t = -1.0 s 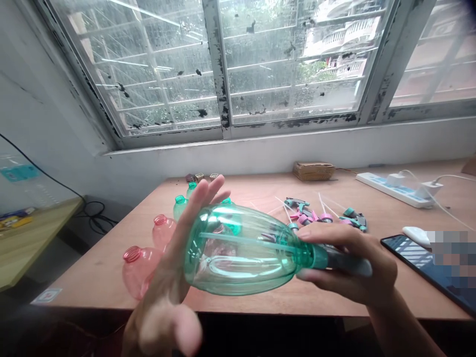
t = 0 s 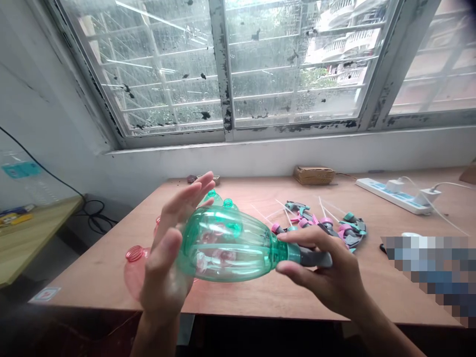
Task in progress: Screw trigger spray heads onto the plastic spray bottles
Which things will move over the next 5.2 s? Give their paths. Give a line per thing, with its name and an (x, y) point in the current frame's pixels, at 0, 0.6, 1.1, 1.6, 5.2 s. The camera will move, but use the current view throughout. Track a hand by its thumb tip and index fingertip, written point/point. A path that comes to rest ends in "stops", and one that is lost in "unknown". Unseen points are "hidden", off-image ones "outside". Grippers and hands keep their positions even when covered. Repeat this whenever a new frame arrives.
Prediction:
green translucent bottle: (228, 244) (239, 268) (233, 248) (237, 245) (340, 187)
grey and teal trigger spray head: (309, 257) (310, 245) (310, 288) (303, 242) (353, 167)
left hand: (180, 223)/(202, 188) (208, 292)/(234, 229) (205, 204)/(235, 201) (209, 236)/(232, 208) unknown
right hand: (275, 270)/(282, 246) (291, 254)/(282, 243) (286, 301)/(280, 264) (289, 225)/(276, 241) unknown

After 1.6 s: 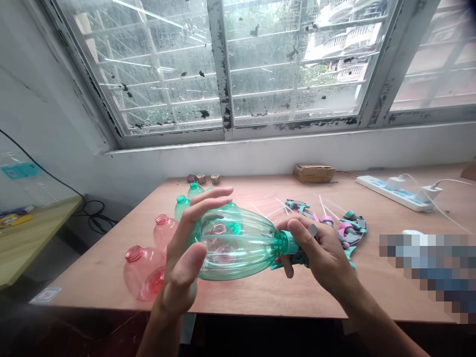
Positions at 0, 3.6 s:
green translucent bottle: (237, 244) (339, 185)
grey and teal trigger spray head: (302, 241) (352, 165)

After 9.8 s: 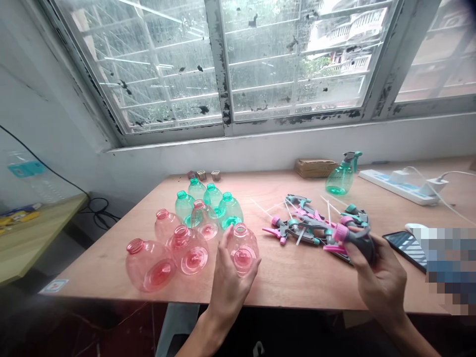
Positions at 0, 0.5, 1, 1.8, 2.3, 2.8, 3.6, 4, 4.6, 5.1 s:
pink translucent bottle: (242, 249) (263, 259) (263, 254) (261, 258) (263, 270) (227, 261) (236, 221) (236, 224) (238, 223) (237, 227)
grey and pink trigger spray head: (356, 242) (348, 260) (314, 265) (310, 266) (320, 285) (342, 258) (310, 240) (318, 227) (328, 225) (327, 225)
left hand: (253, 255)/(230, 227) (263, 268)/(268, 244) (257, 256)/(254, 235) (261, 270)/(247, 231) (236, 246)/(252, 242) unknown
right hand: (347, 244)/(350, 232) (341, 262)/(337, 250) (293, 266)/(295, 260) (292, 268)/(294, 263) (296, 288)/(299, 270) (292, 275)/(300, 241) (281, 247)/(286, 228) (280, 243)/(290, 221) (289, 242)/(298, 219) (290, 248)/(298, 221)

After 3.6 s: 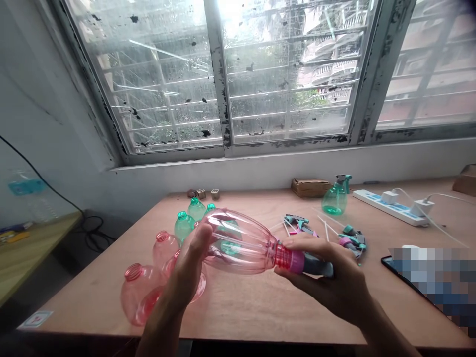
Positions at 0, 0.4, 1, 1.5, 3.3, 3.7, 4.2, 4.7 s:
pink translucent bottle: (238, 243) (238, 247) (243, 247) (243, 251) (234, 295) (234, 300) (242, 247) (238, 269)
grey and pink trigger spray head: (309, 265) (316, 252) (325, 249) (324, 250) (338, 275) (333, 272) (327, 270) (344, 278)
left hand: (206, 221)/(227, 210) (202, 267)/(204, 199) (220, 281)/(212, 203) (238, 291)/(213, 204) outside/(193, 224) outside/(210, 242) (216, 248)/(223, 208) (154, 314)/(192, 203)
right hand: (283, 271)/(287, 252) (281, 267)/(290, 246) (290, 266)/(297, 243) (291, 272)/(297, 245) (295, 303)/(303, 262) (294, 311)/(299, 267) (292, 276)/(295, 255) (297, 287)/(307, 260)

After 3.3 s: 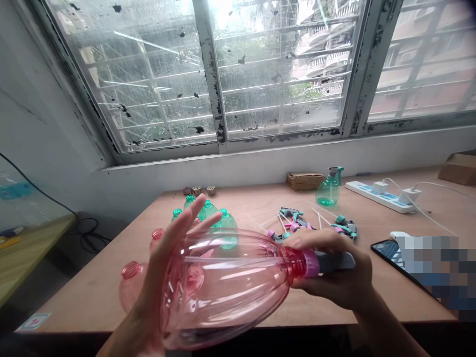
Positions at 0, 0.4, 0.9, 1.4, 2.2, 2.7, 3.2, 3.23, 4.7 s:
pink translucent bottle: (226, 286) (226, 291) (235, 241) (230, 262) (227, 248) (222, 267) (224, 243) (224, 243) (214, 254)
grey and pink trigger spray head: (326, 263) (321, 260) (316, 259) (330, 265) (308, 266) (308, 248) (300, 264) stops
left hand: outside/(184, 220) outside/(200, 236) (208, 243)/(216, 204) (145, 307)/(184, 199) (156, 236)/(203, 196) (202, 312)/(198, 216) (194, 237)/(209, 199) (197, 241)/(207, 200) (160, 318)/(178, 196)
right hand: (287, 290)/(293, 252) (285, 298)/(290, 257) (284, 266)/(286, 246) (288, 276)/(296, 249) (277, 271)/(277, 253) (279, 271)/(281, 246) (269, 272)/(272, 252) (269, 272)/(273, 250) (267, 282)/(275, 253)

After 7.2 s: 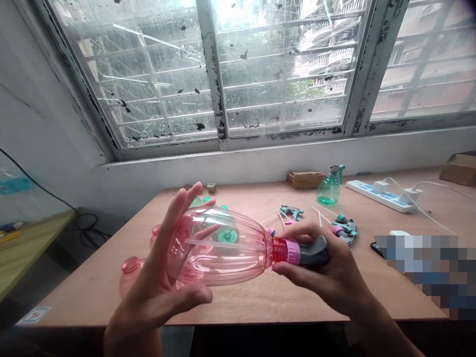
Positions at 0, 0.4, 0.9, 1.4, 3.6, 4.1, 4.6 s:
pink translucent bottle: (220, 247) (220, 234) (225, 239) (226, 240) (224, 289) (227, 268) (232, 238)
grey and pink trigger spray head: (306, 252) (294, 257) (309, 246) (299, 255) (328, 267) (335, 253) (325, 253)
right hand: (272, 272)/(280, 247) (267, 267)/(270, 249) (273, 266)/(283, 242) (271, 263)/(274, 246) (289, 302)/(292, 261) (292, 279)/(301, 247) (283, 268)/(294, 239)

